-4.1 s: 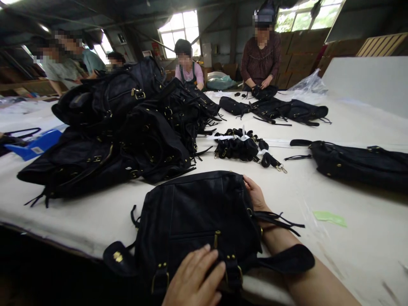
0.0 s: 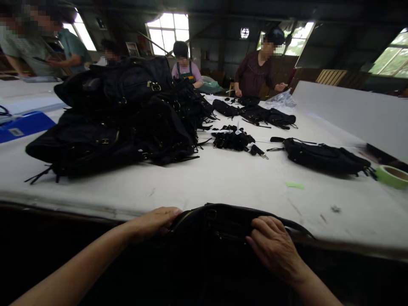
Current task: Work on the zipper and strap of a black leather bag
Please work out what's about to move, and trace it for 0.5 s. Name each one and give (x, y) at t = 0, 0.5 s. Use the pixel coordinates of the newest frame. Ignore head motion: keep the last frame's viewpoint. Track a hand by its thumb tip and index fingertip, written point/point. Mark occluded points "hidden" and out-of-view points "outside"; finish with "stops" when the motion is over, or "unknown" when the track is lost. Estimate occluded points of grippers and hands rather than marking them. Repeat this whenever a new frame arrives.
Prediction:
black leather bag: (214, 251) (193, 240)
left hand: (184, 211)/(185, 225) (168, 223)/(168, 233)
right hand: (250, 236)/(252, 241) (221, 220)/(212, 214)

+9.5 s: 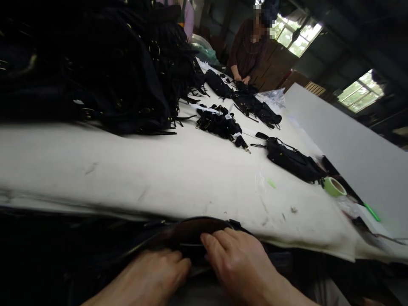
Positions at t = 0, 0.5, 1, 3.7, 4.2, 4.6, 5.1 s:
black leather bag: (188, 251) (196, 269) (181, 259) hidden hidden hidden (214, 252)
bundled black strap with white wrap: (240, 141) (240, 141) (240, 141) (242, 149) (217, 222) (215, 276) (217, 252)
right hand: (214, 250)/(207, 254) (240, 252)/(240, 258) (238, 257)/(237, 266) (242, 149)/(245, 150) (247, 238)/(242, 225) (235, 283)/(229, 278) (236, 249)/(232, 218)

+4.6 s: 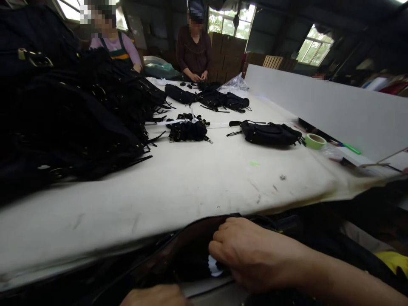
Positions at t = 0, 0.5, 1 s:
bundled black strap with white wrap: (215, 265) (220, 237) hidden
right hand: (230, 263)/(224, 261) (223, 234)/(210, 210) (231, 212)/(220, 213)

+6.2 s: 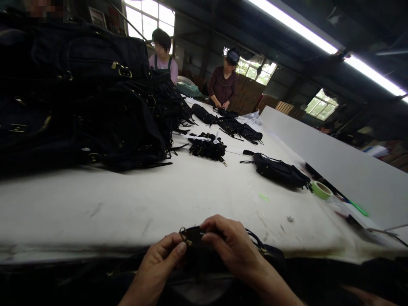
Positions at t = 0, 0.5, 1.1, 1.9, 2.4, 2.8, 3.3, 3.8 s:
black leather bag: (201, 272) (198, 271) (202, 272) (209, 274) (208, 274) (207, 275) (206, 276) (208, 283)
left hand: (188, 243)/(189, 251) (187, 238)/(189, 248) (192, 234)/(195, 239) (196, 235)/(194, 236) (198, 234)/(196, 237) (197, 238)/(195, 240) (189, 234)/(185, 232) (189, 235)/(187, 243)
right hand: (204, 239)/(198, 231) (208, 248)/(211, 257) (203, 231)/(203, 245) (194, 235)/(194, 240) (198, 228)/(198, 231) (202, 232)/(203, 240) (207, 222)/(203, 233) (202, 256)/(202, 259)

